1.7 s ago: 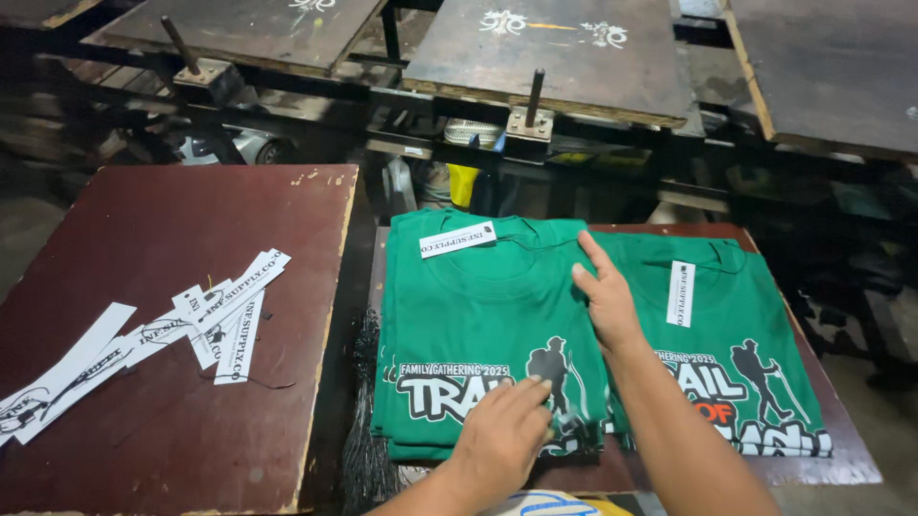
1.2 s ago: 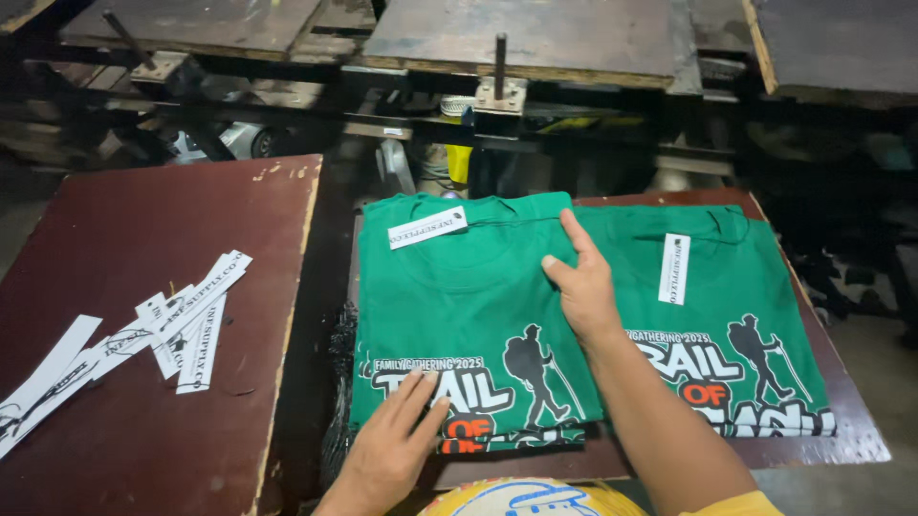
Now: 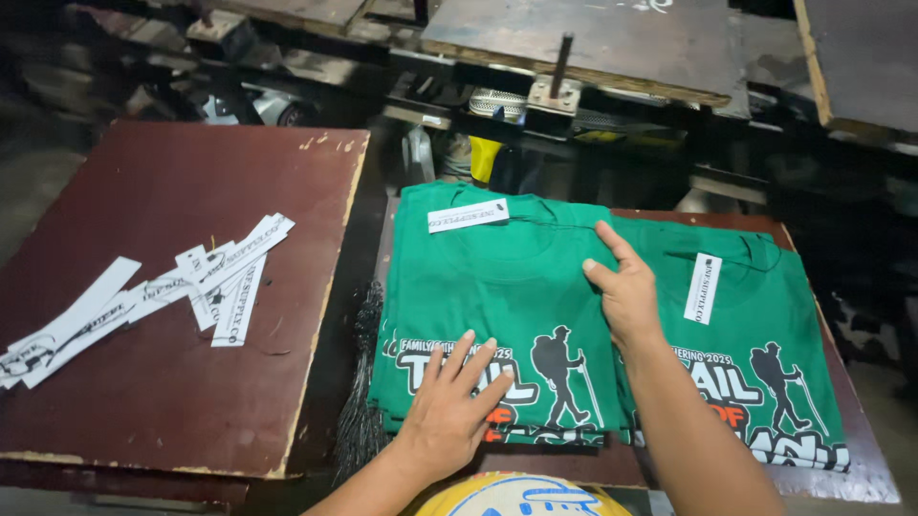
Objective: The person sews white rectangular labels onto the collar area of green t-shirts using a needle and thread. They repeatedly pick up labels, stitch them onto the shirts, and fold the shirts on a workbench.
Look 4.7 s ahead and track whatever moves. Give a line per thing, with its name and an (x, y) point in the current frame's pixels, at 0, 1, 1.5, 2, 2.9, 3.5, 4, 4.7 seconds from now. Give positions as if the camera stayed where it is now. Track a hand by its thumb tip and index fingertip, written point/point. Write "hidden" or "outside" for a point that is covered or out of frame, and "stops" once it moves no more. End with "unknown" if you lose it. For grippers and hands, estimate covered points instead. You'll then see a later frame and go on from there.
green printed t-shirt: (505, 315) (679, 301) (700, 331) (713, 320) stops
white label with black string: (247, 252) (247, 252) (247, 252) (247, 252) (240, 252) (250, 253) (249, 249) (266, 149)
left hand: (484, 412)/(508, 378) (680, 388)/(698, 357) (722, 452)/(710, 393) (488, 314)/(471, 271) (160, 252)/(177, 236) (202, 283)/(193, 266) (192, 256)/(189, 264) (186, 177)/(192, 181)
right hand: (586, 264)/(600, 225) (761, 245)/(775, 202) (766, 290)/(770, 252) (590, 269)/(588, 227) (282, 253)/(264, 235) (275, 252)/(265, 226) (272, 224)/(276, 226) (239, 235)/(260, 259)

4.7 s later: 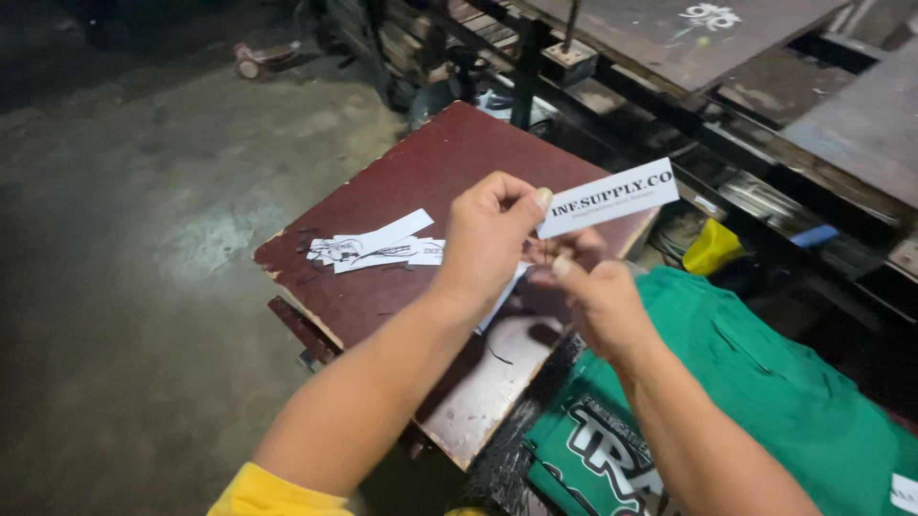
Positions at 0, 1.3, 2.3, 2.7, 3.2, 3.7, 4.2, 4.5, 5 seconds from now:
white label with black string: (605, 198) (805, 370) (697, 330) stops
left hand: (546, 199)/(546, 203) (747, 360)/(741, 370) (746, 397)/(746, 348) (777, 421)/(778, 419) (759, 344)/(758, 344) (767, 362)/(761, 360) (761, 356)/(753, 356) stops
right hand: (546, 259)/(555, 290) (737, 419)/(762, 375) (782, 418)/(769, 403) (785, 421)/(804, 407) (759, 372)/(769, 371) (791, 363)/(787, 371) (779, 363)/(776, 365) (777, 366)/(777, 371) (777, 385)/(789, 373)

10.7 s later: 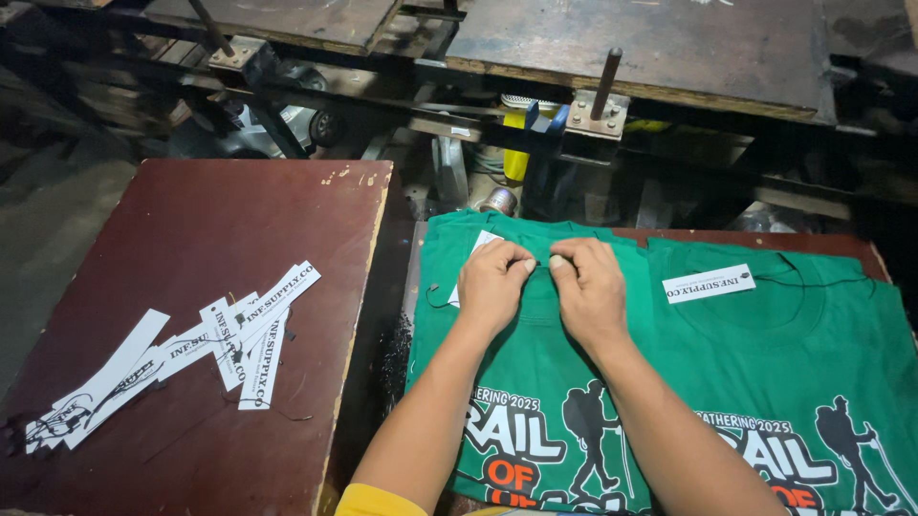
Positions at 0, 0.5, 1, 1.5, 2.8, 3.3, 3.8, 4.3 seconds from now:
white label with black string: (475, 262) (475, 262) (475, 262) (475, 262) (475, 262) (475, 262) (438, 261) (529, 261)
left hand: (530, 262)/(530, 264) (534, 262)/(535, 263) (523, 262)/(523, 259) (530, 262)/(528, 265) (530, 259)/(527, 266) (532, 261)/(526, 267) (511, 239)/(512, 235) (541, 232)/(538, 237)
right hand: (554, 257)/(552, 257) (542, 267)/(543, 270) (541, 267)/(541, 271) (539, 269)/(542, 271) (544, 262)/(545, 266) (542, 263)/(549, 268) (637, 244)/(632, 243) (706, 290)/(699, 287)

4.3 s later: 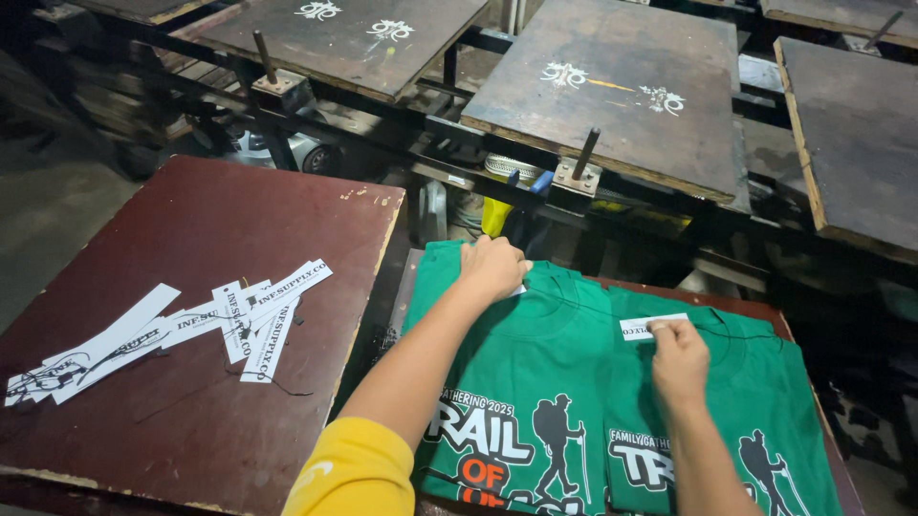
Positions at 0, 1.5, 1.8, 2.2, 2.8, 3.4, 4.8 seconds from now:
green printed t-shirt: (509, 376) (503, 369) (505, 371) (508, 364) (519, 375) (604, 352) (732, 428)
white label with black string: (514, 287) (484, 297) (484, 297) (484, 297) (483, 295) (548, 282) (658, 340)
left hand: (526, 263)/(522, 269) outside/(567, 462) (558, 506)/(567, 471) (547, 465)/(552, 438) (500, 493)/(524, 441) (579, 454)/(604, 426) (674, 415)/(670, 362)
right hand: (656, 328)/(650, 326) (622, 399)/(609, 382) (625, 414)/(610, 392) (646, 419)/(633, 392) (599, 336)/(610, 303) (661, 312)/(687, 269) (709, 378)/(720, 350)

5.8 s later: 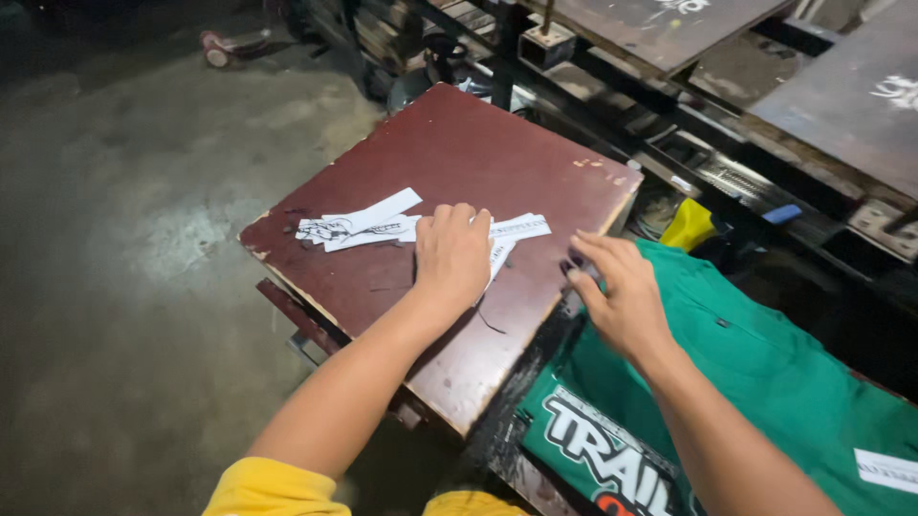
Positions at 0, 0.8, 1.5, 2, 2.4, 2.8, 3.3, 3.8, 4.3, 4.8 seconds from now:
white label with black string: (509, 229) (507, 233) (519, 227) (560, 213) (785, 205) (679, 294) (685, 303) stops
left hand: (487, 240)/(486, 218) (469, 237)/(474, 233) (474, 237)/(470, 237) (526, 209)/(515, 211) (713, 222)/(710, 227) (649, 307)/(644, 309) (738, 364)/(734, 366) (736, 362)/(732, 364) (708, 356)/(705, 339) (723, 346)/(718, 347)
right hand: (571, 275)/(570, 243) (536, 233)/(549, 217) (537, 238)/(541, 208) (605, 206)/(597, 181) (708, 294)/(695, 285) (777, 384)/(772, 385) (770, 377)/(760, 372) (774, 381)/(769, 380) (743, 368)/(734, 371) (748, 353)/(742, 349)

